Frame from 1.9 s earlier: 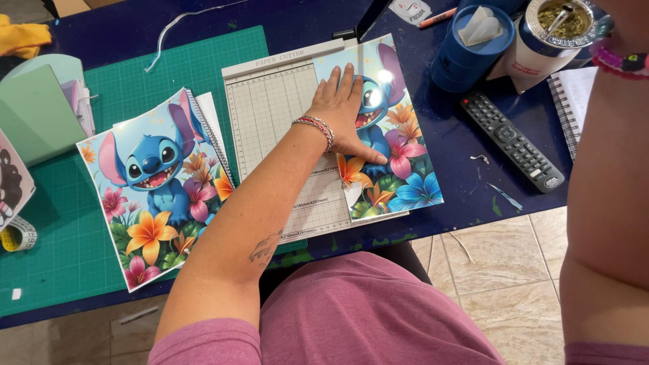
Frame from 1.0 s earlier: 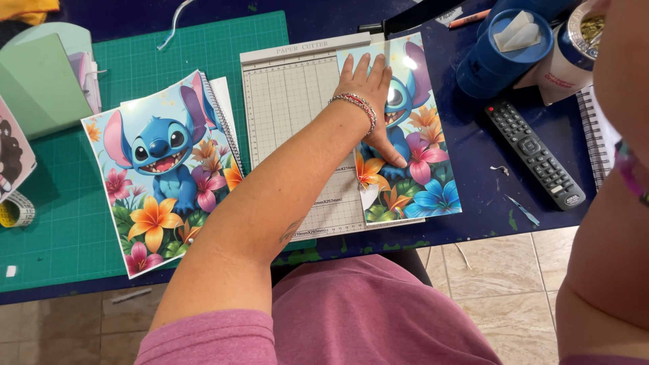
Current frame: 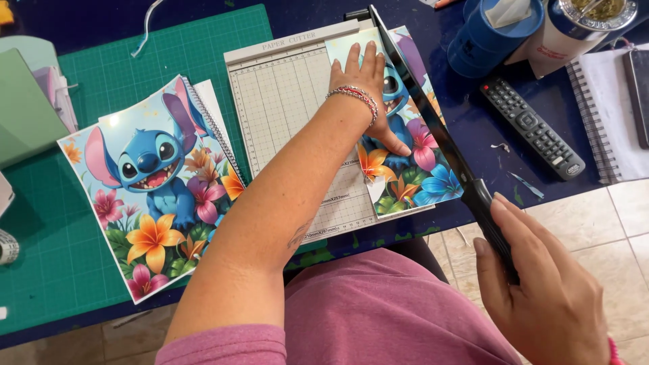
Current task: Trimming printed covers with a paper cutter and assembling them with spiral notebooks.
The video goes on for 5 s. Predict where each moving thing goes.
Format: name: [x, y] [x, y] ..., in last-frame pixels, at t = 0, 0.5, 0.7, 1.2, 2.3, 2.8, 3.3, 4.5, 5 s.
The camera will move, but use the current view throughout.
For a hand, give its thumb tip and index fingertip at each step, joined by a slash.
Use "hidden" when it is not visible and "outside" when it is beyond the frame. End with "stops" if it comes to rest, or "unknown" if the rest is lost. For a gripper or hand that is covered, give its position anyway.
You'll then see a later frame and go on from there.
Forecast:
black paper cutter blade arm: [444, 140] [432, 128] [432, 133] [431, 139] [429, 150] [429, 155] [424, 151] [420, 87] [420, 87]
narrow print with Stitch's face: [385, 127] [388, 126] [388, 128] [387, 129] hidden hidden [395, 132] [334, 189] outside
right hand: [487, 239]/[497, 206] [481, 237]/[487, 193] [476, 238]/[483, 197] [467, 242]/[475, 204] [461, 242]/[467, 208] [459, 245]/[463, 211] [451, 241]/[459, 208] unknown

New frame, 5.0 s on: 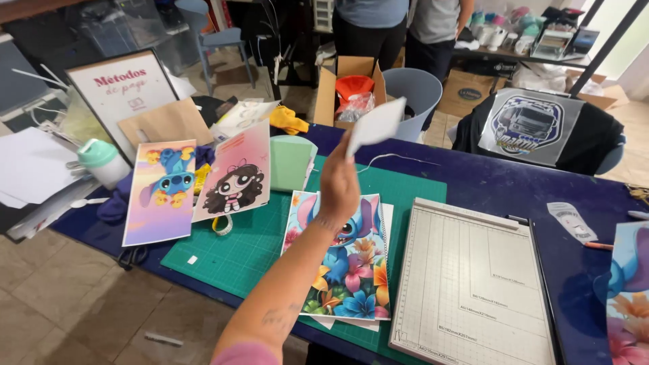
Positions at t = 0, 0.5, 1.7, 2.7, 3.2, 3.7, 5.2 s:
narrow print with Stitch's face: [375, 126] [357, 164] stops
print strip with purple ear and blue flower: hidden [539, 323] [377, 261] [357, 282] [349, 288] [349, 288] [375, 256]
full Stitch cover print with flowers: [335, 259] [335, 259] [316, 238] [315, 240] [314, 234] [316, 234] [332, 258]
print strip with pink ear and orange flower: [382, 262] [382, 262] [382, 262] [356, 253] [514, 218] [557, 289] [557, 289]
left hand: [350, 161]/[348, 138] [371, 222]/[368, 189] [288, 296]/[300, 274] [294, 301]/[303, 277] [293, 299]/[301, 276] [286, 293]/[297, 274] [323, 316]/[323, 285]

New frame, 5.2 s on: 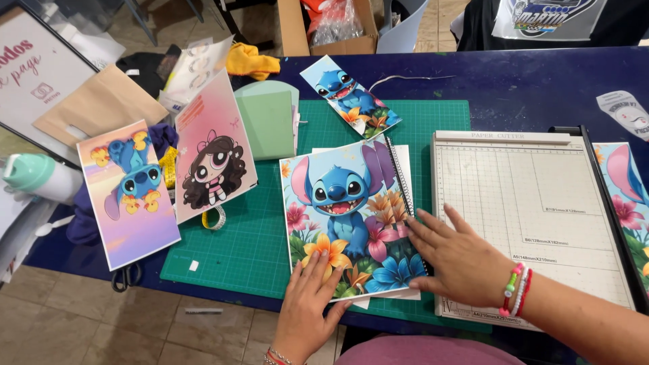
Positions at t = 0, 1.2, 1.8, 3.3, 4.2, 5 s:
right hand: [405, 288]/[404, 232] [425, 266]/[407, 241] [425, 269]/[407, 241] stops

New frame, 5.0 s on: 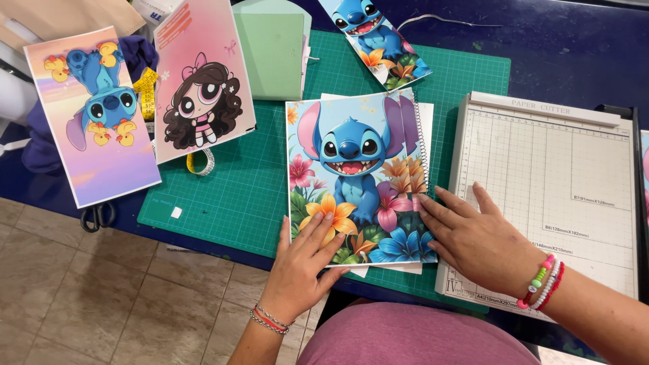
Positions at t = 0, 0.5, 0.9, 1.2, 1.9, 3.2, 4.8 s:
print strip with purple ear and blue flower: [412, 178] [412, 181] [412, 180] [415, 178] [414, 176] [415, 177] [407, 216]
right hand: [429, 245]/[419, 211] [429, 246]/[419, 212] [431, 250]/[421, 216] [435, 252]/[421, 213] [431, 251]/[421, 215] [428, 242]/[418, 207] [445, 278]/[444, 254]

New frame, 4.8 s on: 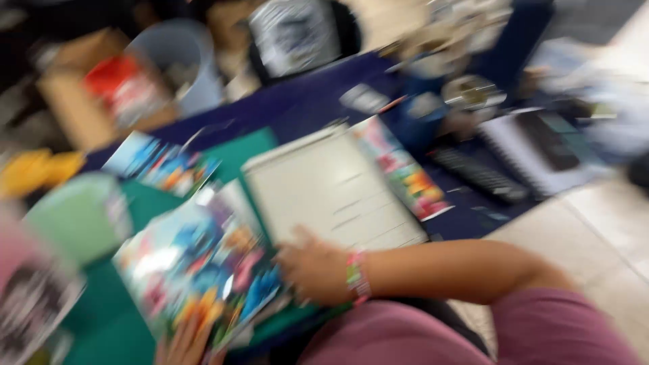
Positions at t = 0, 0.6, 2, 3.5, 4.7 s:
print strip with purple ear and blue flower: [248, 274] [234, 252] outside outside outside
full Stitch cover print with flowers: hidden [189, 284] [142, 346] [104, 354] [118, 347]
spiral notebook with photo covers: [223, 235] [223, 235] [223, 235] [231, 264] [314, 248]
right hand: [298, 297]/[288, 281] [306, 297]/[289, 264] outside [264, 244]/[244, 222] [401, 284]/[383, 256]

